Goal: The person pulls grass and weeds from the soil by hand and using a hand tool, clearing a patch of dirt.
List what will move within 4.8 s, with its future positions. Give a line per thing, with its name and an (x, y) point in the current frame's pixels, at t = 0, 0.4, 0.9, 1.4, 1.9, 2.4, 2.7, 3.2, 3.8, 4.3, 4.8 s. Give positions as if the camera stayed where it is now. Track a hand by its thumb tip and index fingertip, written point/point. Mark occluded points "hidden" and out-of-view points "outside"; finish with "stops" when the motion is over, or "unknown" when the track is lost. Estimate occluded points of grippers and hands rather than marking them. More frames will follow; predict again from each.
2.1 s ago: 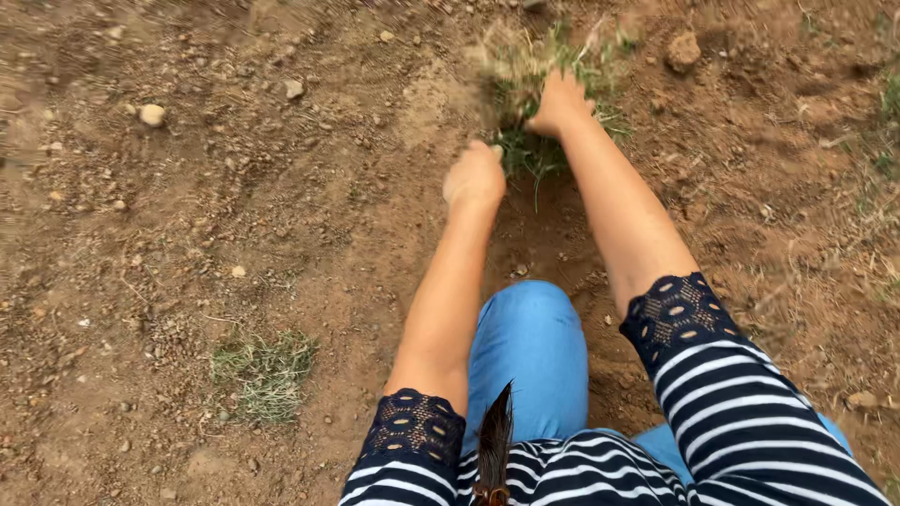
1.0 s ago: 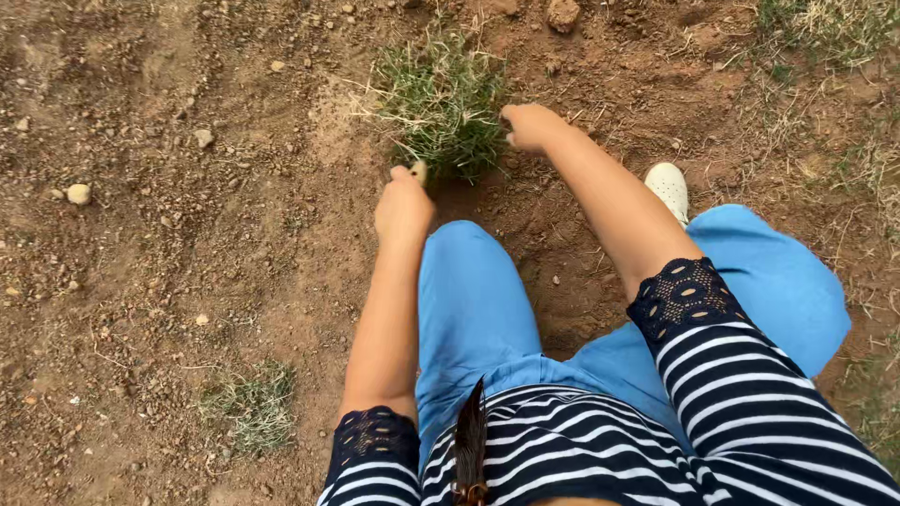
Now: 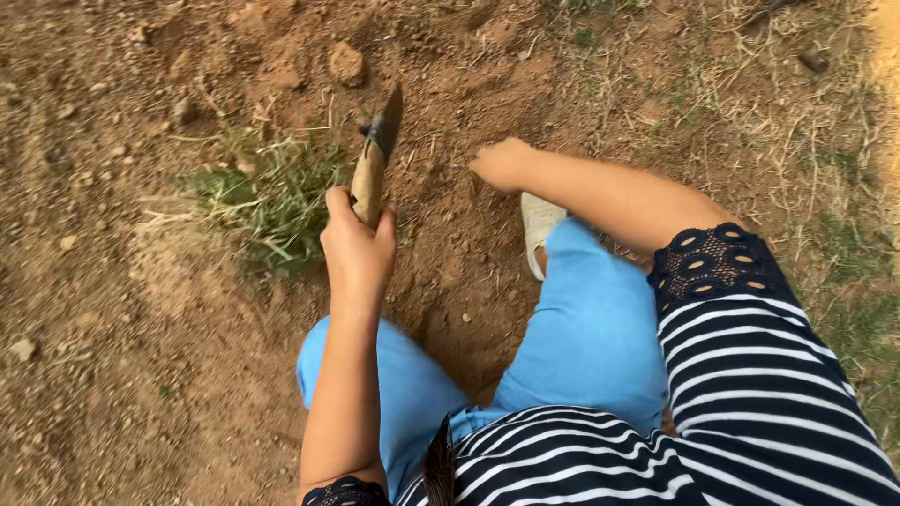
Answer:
wooden-handled weeding blade: (375, 152) (495, 107) (543, 87) (510, 19) (506, 28) (490, 34) outside (488, 27) outside outside (440, 16)
bunch of dry weeds: hidden (575, 17) (575, 17) outside outside outside outside (611, 0) (633, 16) outside outside
left hand: (389, 202)/(354, 200) (487, 142)/(469, 153) (539, 120)/(526, 128) (514, 43)/(504, 53) (512, 50)/(504, 60) (497, 63)/(486, 71) (512, 10)/(498, 22) (492, 63)/(478, 68) (487, 16)/(470, 23) outside/(468, 2) (442, 65)/(423, 58)
right hand: (493, 178)/(482, 171) (581, 110)/(584, 103) (583, 70)/(587, 60) outside outside outside outside outside (635, 19)/(650, 11) outside outside

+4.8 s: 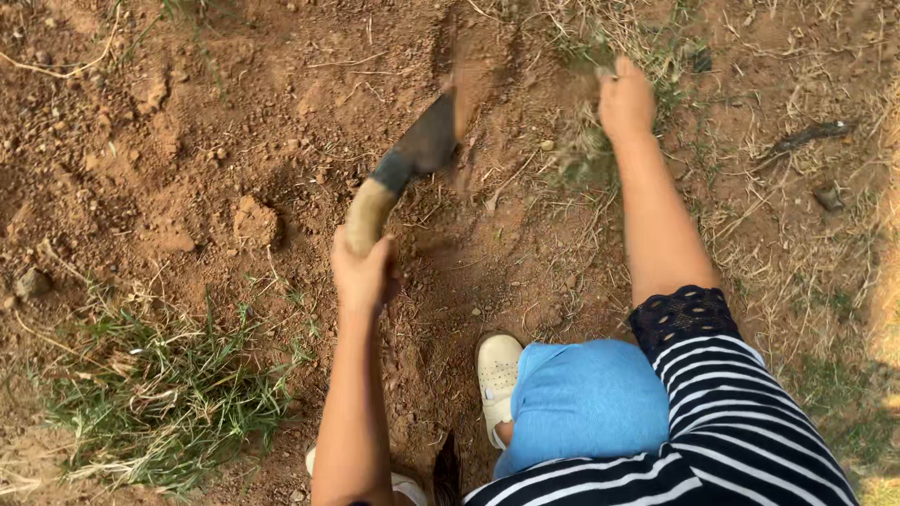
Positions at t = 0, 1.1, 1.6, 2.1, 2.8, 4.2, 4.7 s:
wooden-handled weeding blade: (388, 177) (529, 119) (511, 131) (468, 199) (527, 160) (512, 206) (545, 229)
bunch of dry weeds: (602, 105) (637, 98) (621, 70) (692, 156) (698, 119) (660, 230) (655, 307)
left hand: (388, 244)/(364, 229) (515, 175)/(489, 154) (515, 180)/(492, 169) (458, 261)/(441, 236) (517, 220)/(513, 211) (479, 269)/(466, 248) (515, 281)/(508, 252)
right hand: (604, 72)/(617, 75) (637, 107)/(656, 98) (575, 76)/(558, 41) (719, 189)/(728, 185) (679, 116)/(676, 115) (646, 214)/(649, 213) (647, 309)/(661, 296)

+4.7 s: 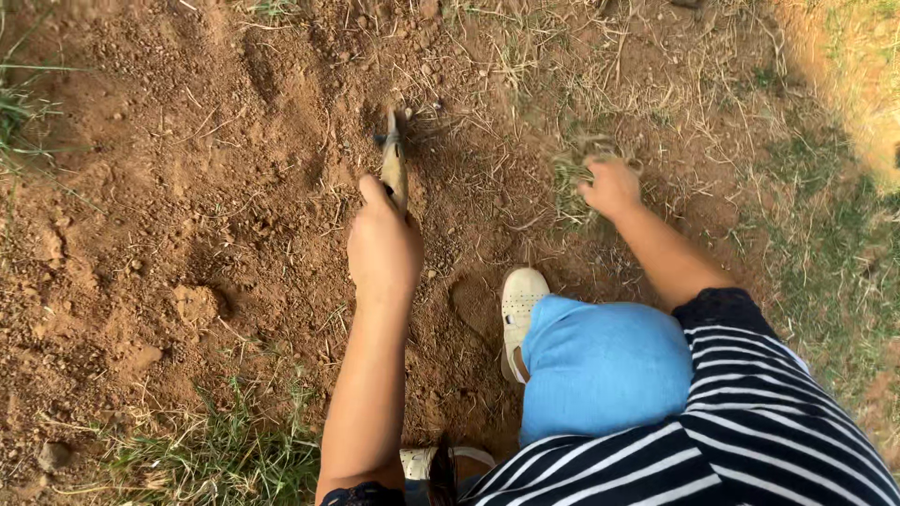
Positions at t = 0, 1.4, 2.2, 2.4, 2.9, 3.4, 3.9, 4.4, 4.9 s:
wooden-handled weeding blade: (394, 157) (450, 167) (412, 186) (421, 189) (467, 177) (495, 169) (505, 163) (503, 152) (61, 354)
bunch of dry weeds: (581, 176) (550, 66) (576, 105) (579, 96) (583, 101) (644, 125) (606, 116) (541, 124) (388, 130)
left hand: (400, 215)/(377, 195) (456, 217)/(429, 203) (436, 230)/(397, 227) (438, 235)/(403, 235) (474, 221)/(444, 223) (479, 218)/(463, 201) (504, 208)/(485, 200) (507, 183)/(475, 169) (72, 394)/(80, 357)
right hand: (581, 183)/(588, 165) (531, 85)/(539, 79) (560, 134)/(552, 98) (566, 110)/(588, 71) (574, 111)/(581, 113) (638, 133)/(643, 136) (596, 115)/(606, 96) (539, 120)/(549, 122) (351, 92)/(348, 78)

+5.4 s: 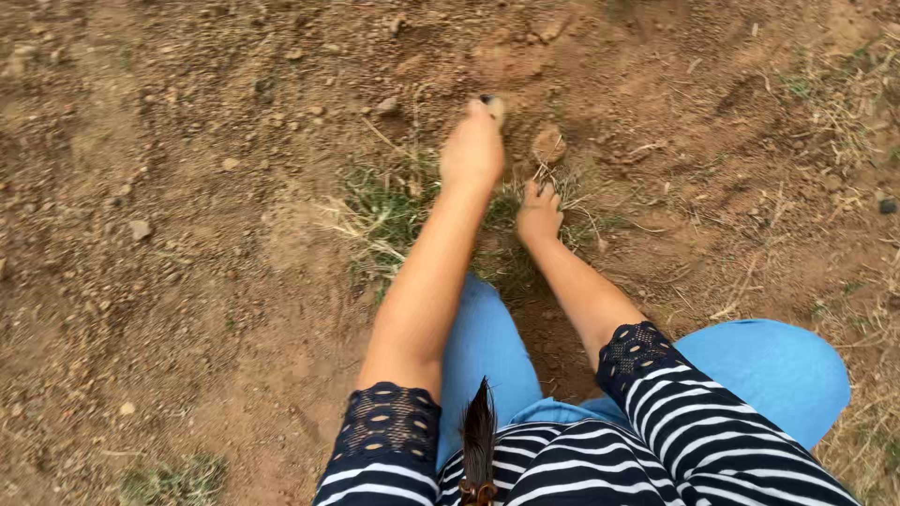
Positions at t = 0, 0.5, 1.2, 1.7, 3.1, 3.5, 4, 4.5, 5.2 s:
wooden-handled weeding blade: (492, 108) (489, 119) (503, 56) (550, 38) (569, 19) (559, 4) (559, 14) (555, 23) (556, 13)
bunch of dry weeds: (548, 204) (526, 182) hidden hidden hidden hidden hidden hidden hidden
left hand: (484, 130)/(474, 120) (487, 135)/(481, 132) (505, 102)/(482, 101) (565, 78)/(546, 83) (589, 57)/(566, 61) (574, 46)/(566, 47) (567, 57)/(540, 52) (560, 63)/(542, 61) (557, 53)/(531, 51)
right hand: (529, 210)/(534, 187) (461, 180)/(456, 159) (567, 83)/(554, 73) outside outside outside outside outside outside

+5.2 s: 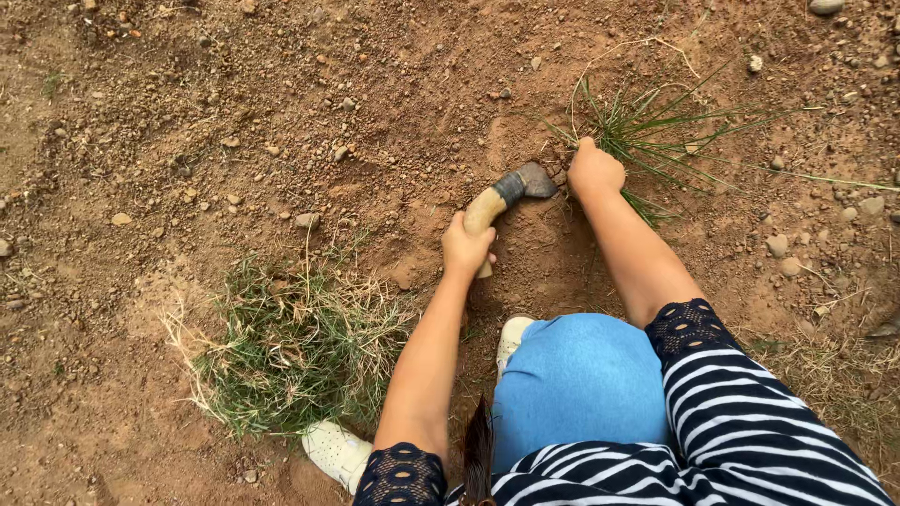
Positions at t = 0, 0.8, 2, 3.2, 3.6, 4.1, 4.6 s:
wooden-handled weeding blade: (505, 191) (600, 116) (586, 137) (520, 149) (612, 111) (390, 247) (512, 162)
tuft of long green grass: (619, 134) (651, 147) (648, 125) (627, 143) (677, 153) (616, 134) (625, 136)
left hand: (492, 229)/(472, 214) (611, 66)/(609, 75) (576, 113)/(577, 115) (507, 184)/(487, 168) (680, 97)/(612, 87) (358, 269)/(366, 280) (500, 188)/(493, 198)
right hand: (580, 158)/(588, 154) (587, 213)/(577, 195) (643, 172)/(655, 167) (639, 180)/(647, 172) (563, 179)/(565, 167) (623, 167)/(621, 162) (627, 168)/(626, 166)

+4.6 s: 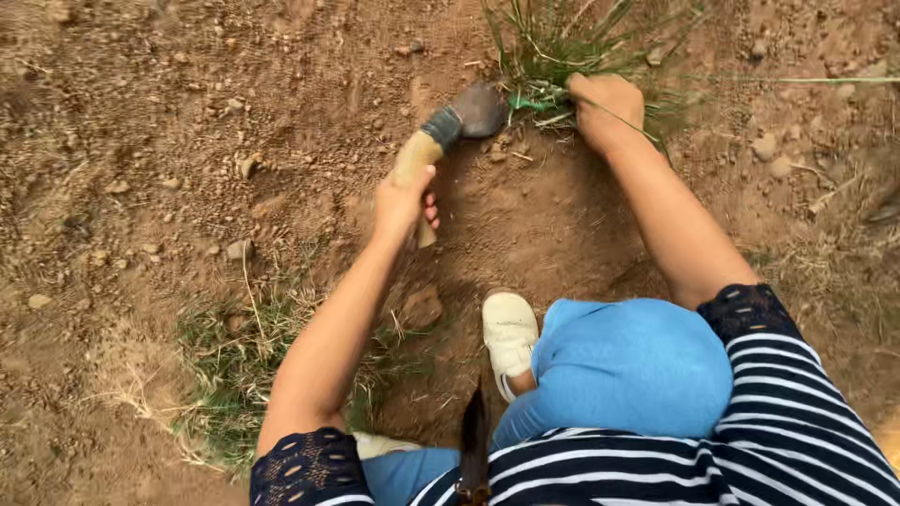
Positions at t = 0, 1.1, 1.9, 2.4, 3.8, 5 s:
wooden-handled weeding blade: (439, 132) (433, 143) (454, 183) (433, 167) (417, 99) (451, 148)
tuft of long green grass: (562, 73) (558, 60) (600, 113) (558, 104) (572, 134) (601, 124)
left hand: (433, 167)/(428, 180) (435, 187)/(427, 193) (452, 247)/(421, 235) (423, 202)/(413, 196) (422, 186)/(404, 170) (456, 213)/(442, 202)
right hand: (578, 97)/(577, 95) (578, 82)/(573, 82) (515, 79)/(548, 80) (536, 92)/(543, 95) (574, 127)/(574, 120) (537, 121)/(545, 71)

